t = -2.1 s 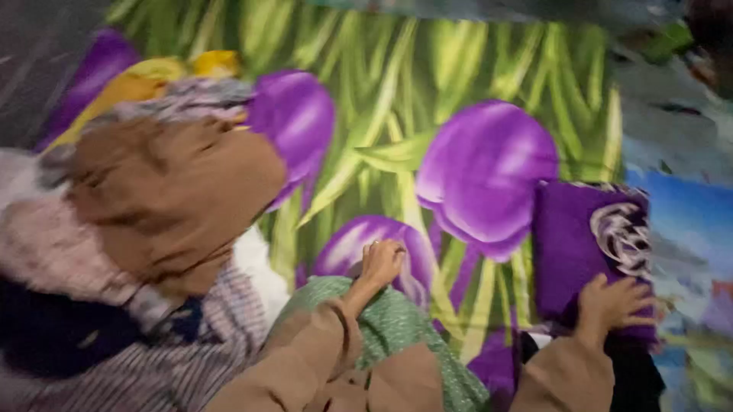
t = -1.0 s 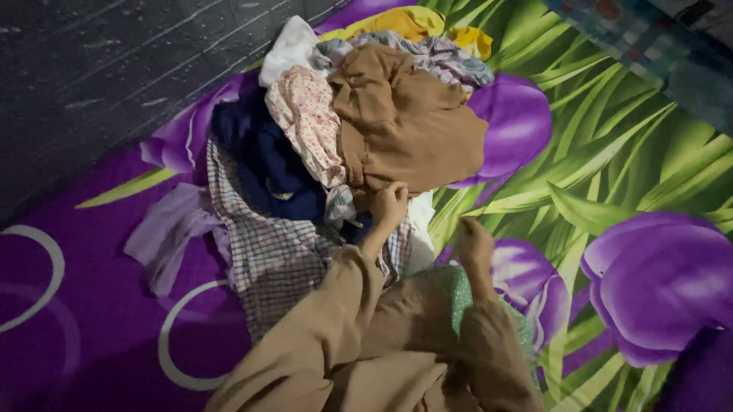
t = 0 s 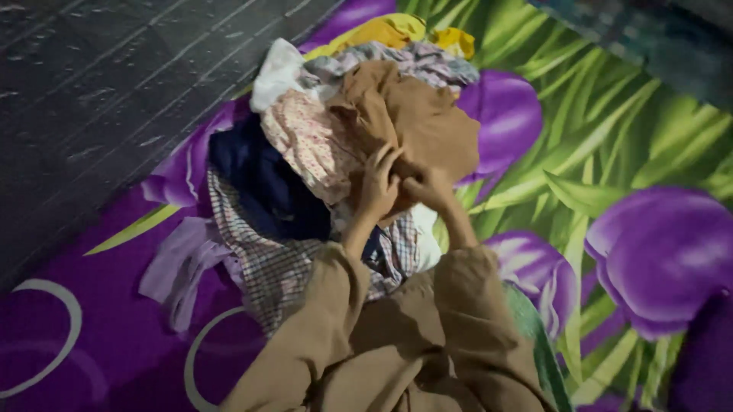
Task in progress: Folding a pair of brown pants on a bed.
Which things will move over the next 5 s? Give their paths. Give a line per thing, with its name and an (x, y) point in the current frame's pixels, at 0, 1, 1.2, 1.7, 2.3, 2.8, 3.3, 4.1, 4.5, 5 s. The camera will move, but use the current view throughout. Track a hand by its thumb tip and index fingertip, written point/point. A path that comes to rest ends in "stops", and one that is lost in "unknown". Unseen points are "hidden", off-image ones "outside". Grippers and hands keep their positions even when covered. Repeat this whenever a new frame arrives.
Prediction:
brown pants: (407, 128) (508, 221) (498, 219) (556, 234) (678, 268) (613, 255) (629, 208) (681, 198) (647, 208) (658, 225)
left hand: (391, 175)/(394, 150) (586, 271)/(588, 250) (591, 263)/(596, 241) (546, 216)/(570, 204) (678, 173)/(676, 167) (649, 217)/(676, 199) (702, 184)/(727, 164) (553, 254)/(577, 257) (516, 263)/(529, 253) (505, 239)/(524, 232)
right hand: (403, 183)/(401, 168) (709, 269)/(713, 251) (607, 280)/(643, 239) outside outside (659, 267)/(711, 214) (617, 223)/(633, 196) (682, 244)/(702, 220) (554, 271)/(546, 261) (657, 315)/(663, 300)

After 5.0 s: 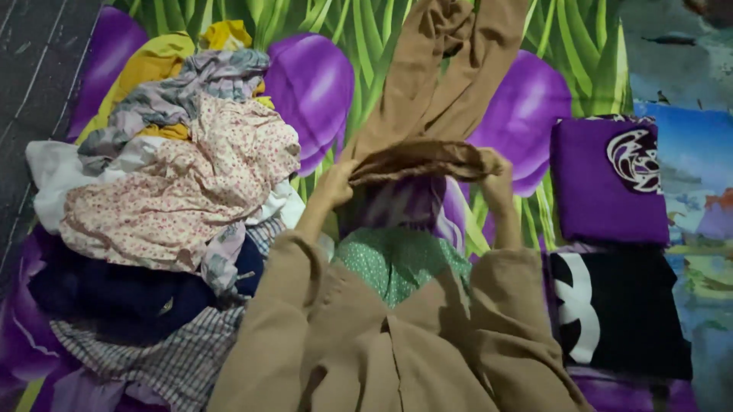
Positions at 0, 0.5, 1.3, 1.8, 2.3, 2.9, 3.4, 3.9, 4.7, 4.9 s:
brown pants: (429, 103) (424, 134) (432, 130) (422, 145) (431, 136) (448, 122) (443, 136) (444, 120) (441, 111) (441, 107)
left hand: (350, 182)/(361, 167) (336, 211)/(342, 203) (352, 195)/(353, 198) (345, 218)/(318, 204) (320, 199)/(321, 180) (351, 176)/(353, 162) (340, 204)/(344, 180) (336, 183)/(342, 166) (412, 168)/(402, 138) (411, 168)/(408, 151)
right hand: (472, 168)/(468, 154) (456, 239)/(445, 222) (484, 225)/(481, 202) (458, 251)/(440, 247) (467, 216)/(467, 198) (532, 183)/(533, 177) (507, 224)/(506, 212) (506, 210)/(499, 188) (422, 189)/(410, 171) (411, 191)/(404, 139)

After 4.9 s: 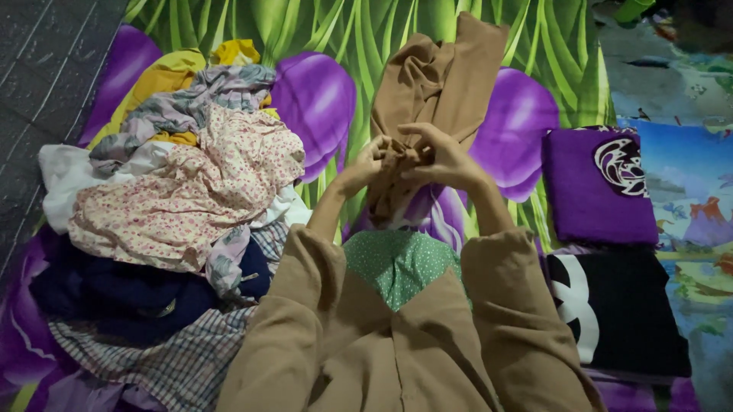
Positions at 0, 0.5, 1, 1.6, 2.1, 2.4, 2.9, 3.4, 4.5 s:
brown pants: (433, 103) (433, 97) (431, 101) (426, 130) (427, 150) (420, 148) (404, 150) (421, 167) (401, 149)
left hand: (405, 160)/(402, 146) (406, 175)/(391, 146) (384, 185)/(387, 135) (394, 254)/(391, 240) (382, 268)/(376, 257) (390, 283)/(388, 272) (369, 284)/(383, 269) (382, 287)/(379, 274) (367, 273)/(370, 256)
right hand: (405, 179)/(399, 131) (411, 150)/(417, 134) (405, 165)/(410, 143) (435, 170)/(435, 171) (492, 149)/(492, 151) (462, 150)/(457, 143) (436, 116)/(432, 116) (476, 161)/(472, 166) (434, 101)/(435, 92)

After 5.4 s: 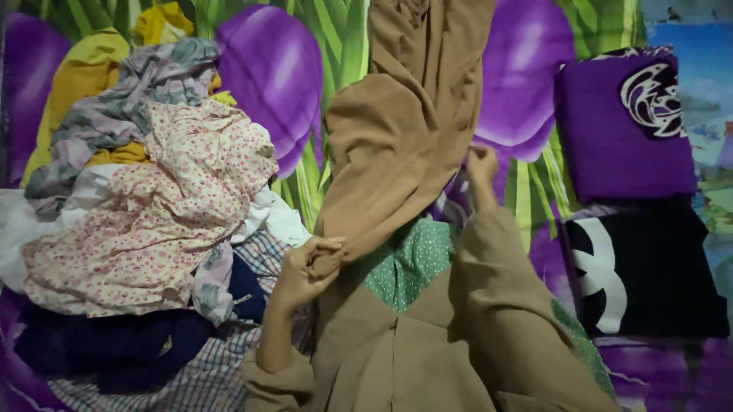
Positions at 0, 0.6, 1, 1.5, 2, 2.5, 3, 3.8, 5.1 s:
brown pants: (407, 132) (416, 140) (412, 135) (407, 136) (410, 133) (393, 131) (441, 85) (452, 65) (395, 119)
left hand: (340, 270)/(337, 247) (329, 288)/(327, 266) (334, 296)/(334, 272) (343, 295)/(343, 275) (355, 302)/(361, 280) (362, 316)/(367, 291) (280, 150)/(274, 119) (261, 81)/(271, 55) (425, 191)/(425, 175)
right hand: (472, 146)/(476, 143) (473, 136)/(464, 130) (487, 126)/(483, 124) (445, 153)/(449, 161) (492, 115)/(490, 108) (415, 113)/(429, 115) (570, 11)/outside (598, 10)/outside (441, 181)/(439, 174)

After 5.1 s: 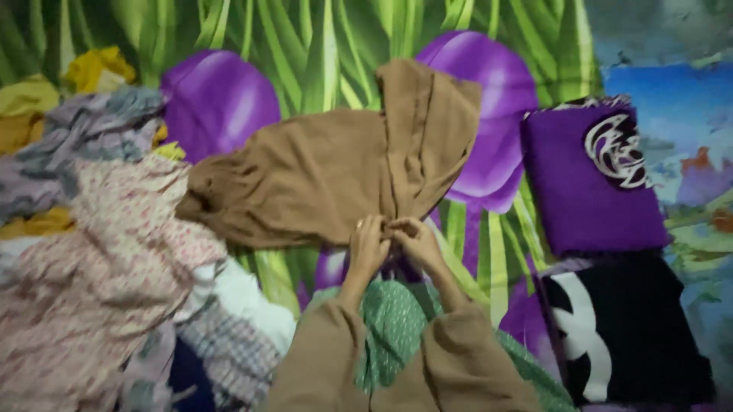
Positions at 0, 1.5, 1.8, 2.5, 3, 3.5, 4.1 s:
brown pants: (349, 166) (345, 164) (346, 164) (342, 166) (338, 161) stops
left hand: (385, 242)/(385, 225) (319, 216)/(316, 207) (319, 216)/(317, 209) (321, 219)/(316, 210) (333, 220)/(332, 210) (344, 209)/(344, 203) (340, 210)/(341, 205)
right hand: (402, 226)/(399, 218) (450, 107)/(453, 103) (448, 111)/(452, 113) (467, 149)/(478, 142) (558, 99)/(563, 98) (462, 84)/(461, 77) (482, 110)/(493, 106)

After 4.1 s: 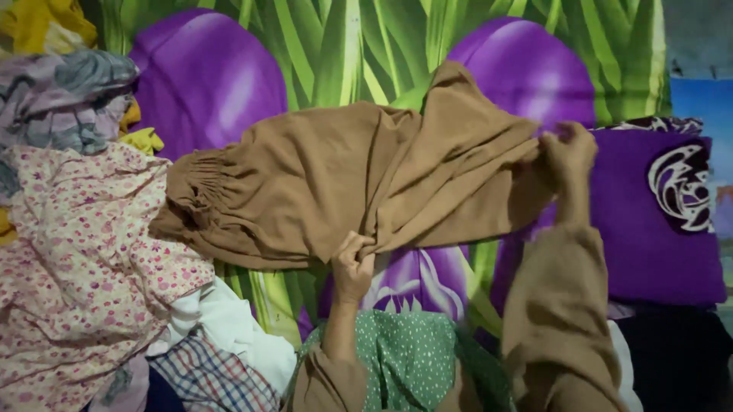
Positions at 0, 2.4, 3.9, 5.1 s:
brown pants: (366, 177) (443, 170) (327, 201) (322, 188)
left hand: (368, 249)/(370, 243) (125, 166)/(134, 132) (275, 264)/(273, 247) (334, 230)/(328, 209)

